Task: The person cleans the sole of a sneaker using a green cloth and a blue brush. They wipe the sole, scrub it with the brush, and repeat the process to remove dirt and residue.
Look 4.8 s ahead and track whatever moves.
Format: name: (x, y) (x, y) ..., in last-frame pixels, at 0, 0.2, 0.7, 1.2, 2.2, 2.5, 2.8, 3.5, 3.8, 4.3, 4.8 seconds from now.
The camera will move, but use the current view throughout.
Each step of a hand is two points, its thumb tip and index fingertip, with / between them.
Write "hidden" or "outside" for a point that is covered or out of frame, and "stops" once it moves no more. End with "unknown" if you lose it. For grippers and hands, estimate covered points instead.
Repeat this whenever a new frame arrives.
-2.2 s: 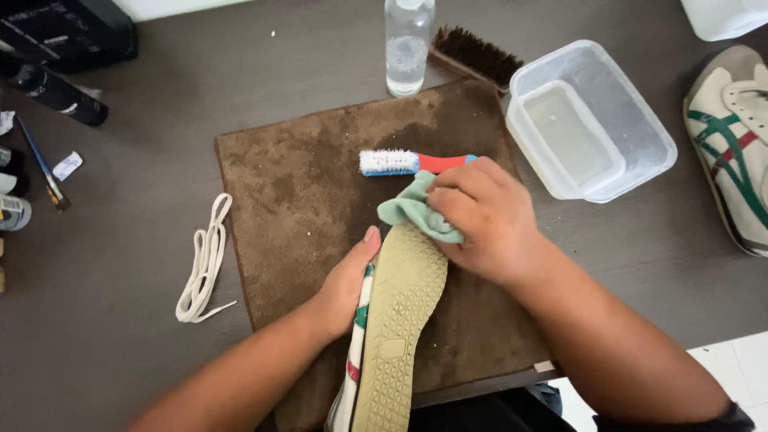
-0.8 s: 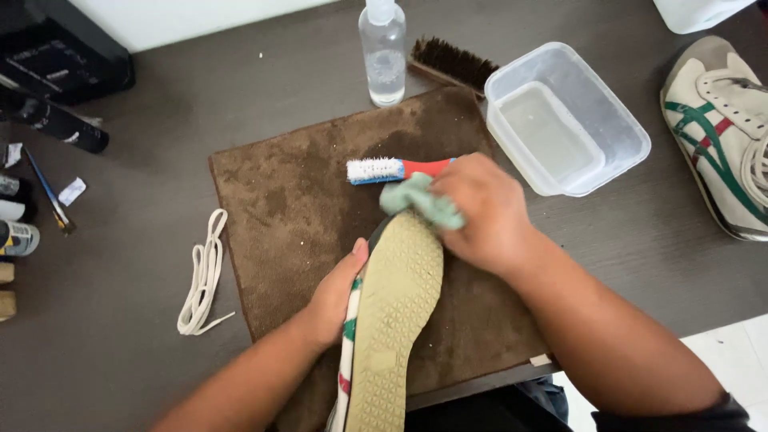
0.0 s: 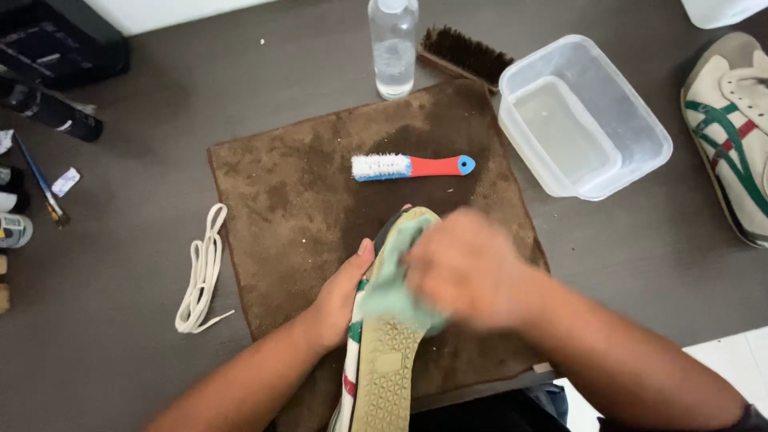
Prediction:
white sneaker with tan sole: (386, 329) (390, 333) (388, 330) (385, 325) (376, 314) (376, 314) (374, 314) (379, 314) (381, 309) (370, 306) (362, 304)
green cloth: (396, 278) (395, 249) (413, 249) (463, 200) (463, 234) (457, 237) (458, 234) (288, 113) (283, 173) (297, 171) (297, 171)
blue and red scrub brush: (412, 167) (412, 167) (412, 167) (412, 167) (412, 167) (412, 167) (412, 167) (411, 167) (411, 167) (411, 167) (426, 159)
left hand: (373, 225)/(420, 251) (379, 231)/(411, 238) (370, 239)/(418, 257) (361, 235)/(413, 227) (349, 237)/(392, 221) (349, 237)/(387, 212) (352, 241)/(391, 207) (367, 238)/(404, 219) (370, 236)/(398, 209) (354, 231)/(387, 236) (337, 229)/(377, 193)
right hand: (412, 300)/(410, 287) (408, 268)/(412, 263) (427, 250)/(429, 243) (466, 182)/(471, 175) (463, 249)/(464, 214) (454, 252)/(452, 217) (457, 246)/(454, 213) (255, 111)/(253, 78) (270, 196)/(227, 118) (434, 183)/(427, 149) (447, 164)/(436, 152)

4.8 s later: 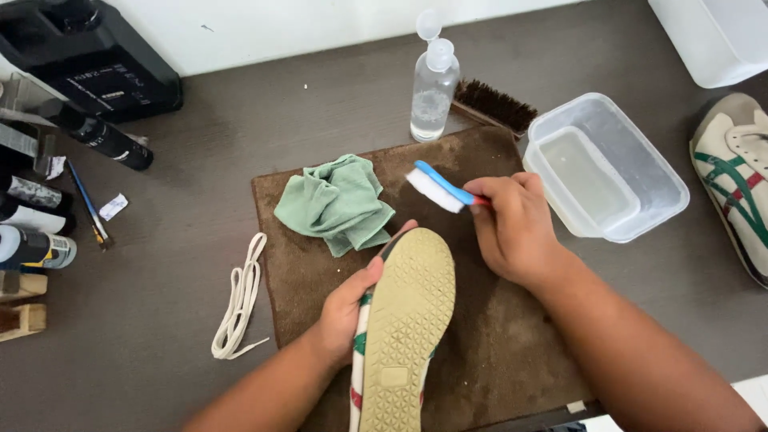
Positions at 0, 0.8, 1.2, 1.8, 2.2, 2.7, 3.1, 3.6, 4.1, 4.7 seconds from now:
white sneaker with tan sole: (401, 334) (414, 315) (415, 318) (420, 318) (418, 317) (426, 319) (425, 320) (417, 324) (425, 325) (423, 324)
blue and red scrub brush: (461, 197) (465, 260) (469, 262) (469, 276) (463, 284) (474, 241) (473, 242) (458, 302) (472, 245) (464, 284)
left hand: (381, 260)/(413, 227) (404, 281)/(423, 224) (416, 301)/(428, 231) (424, 310)/(433, 238) (424, 307)/(431, 237) (425, 311)/(431, 238) (422, 307)/(432, 235) (422, 312)/(429, 238) (426, 314)/(430, 238) (428, 316)/(433, 239)
right hand: (479, 202)/(471, 191) (455, 244)/(470, 238) (458, 237)/(477, 242) (453, 291)/(470, 259) (444, 280)/(463, 264) (459, 210)/(486, 221) (455, 215)/(487, 221) (443, 309)/(456, 281) (459, 217)/(479, 222) (451, 288)/(459, 264)

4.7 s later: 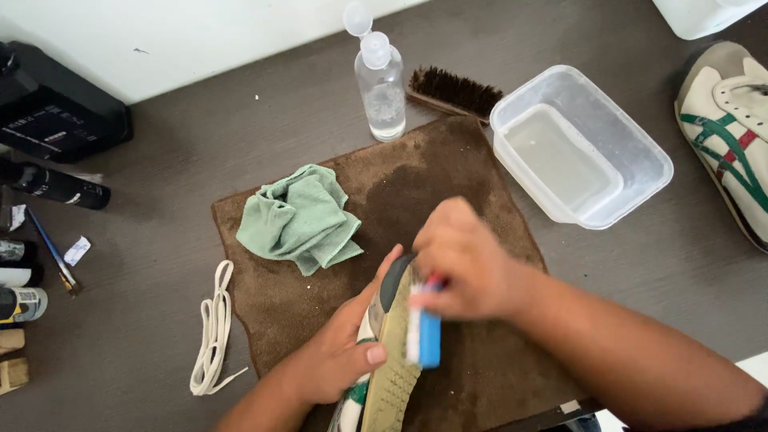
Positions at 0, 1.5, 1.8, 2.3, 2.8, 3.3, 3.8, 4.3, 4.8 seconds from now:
white sneaker with tan sole: (386, 350) (397, 352) (396, 354) (393, 355) (390, 357) (395, 357) (383, 366) (398, 361) (391, 368)
blue and red scrub brush: (427, 302) (439, 250) (434, 270) (423, 288) (424, 302) (427, 279) (415, 343) (432, 259) (417, 320)
left hand: (383, 348)/(397, 252) (387, 347)/(402, 248) (386, 350)/(398, 251) (372, 342)/(401, 253) (384, 320)/(401, 253) (390, 322)/(405, 252) (394, 319)/(404, 252) (394, 320)/(408, 249) (384, 329)/(406, 256)
right hand: (412, 309)/(425, 277) (427, 219)/(454, 232) (418, 231)/(449, 251) (401, 266)/(429, 265) (410, 270)/(428, 273) (406, 262)/(434, 253) (391, 323)/(417, 307) (417, 227)/(442, 239) (407, 306)/(421, 293)

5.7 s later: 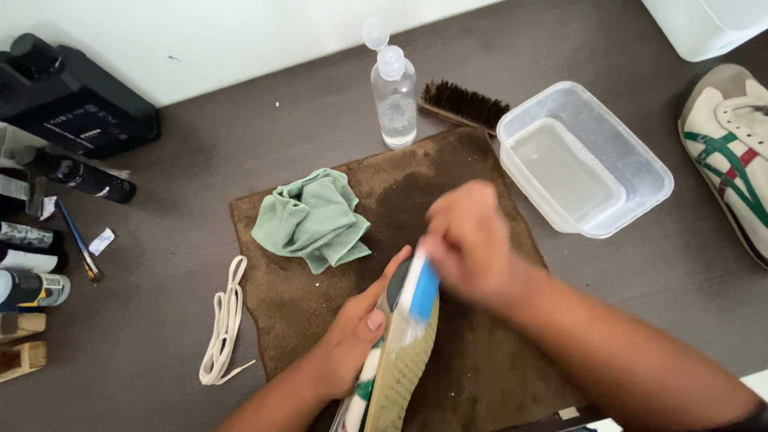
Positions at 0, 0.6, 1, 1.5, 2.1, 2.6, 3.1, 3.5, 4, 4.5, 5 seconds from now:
white sneaker with tan sole: (396, 350) (397, 349) (398, 349) (386, 356) (390, 344) (383, 345) (392, 344) (393, 347) (381, 345) (381, 343) (368, 342)
blue and red scrub brush: (427, 264) (431, 259) (433, 254) (413, 323) (427, 269) (422, 300) (431, 249) (422, 291) (424, 306) (434, 262) (418, 340)
left hand: (383, 314)/(409, 251) (382, 317)/(410, 252) (386, 314)/(413, 252) (384, 313)/(410, 254) (375, 310)/(406, 252) (373, 312)/(401, 253) (377, 316)/(406, 253) (382, 321)/(408, 259) (369, 313)/(399, 248) (362, 312)/(396, 245) (348, 307)/(385, 242)
right hand: (429, 240)/(433, 242) (431, 234)/(442, 238) (429, 226)/(445, 234) (408, 314)/(418, 296) (421, 249)/(435, 246) (410, 287)/(427, 271) (418, 232)/(442, 230) (416, 272)/(428, 263) (434, 255)/(431, 273) (438, 224)/(447, 238) (405, 312)/(421, 312)

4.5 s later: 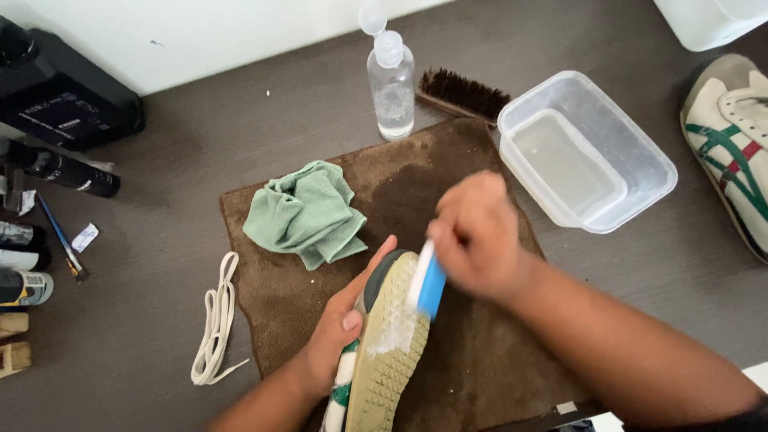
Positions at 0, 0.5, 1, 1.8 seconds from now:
white sneaker with tan sole: (379, 346) (365, 345) (368, 344) (359, 344)
blue and red scrub brush: (433, 262) (417, 342) (436, 259) (423, 298)
left hand: (359, 316)/(393, 243) (345, 310)/(382, 240) (344, 305)/(383, 238) (333, 306)/(375, 236)
right hand: (438, 223)/(447, 236) (403, 315)/(420, 313) (437, 226)/(457, 240) (425, 266)/(424, 254)

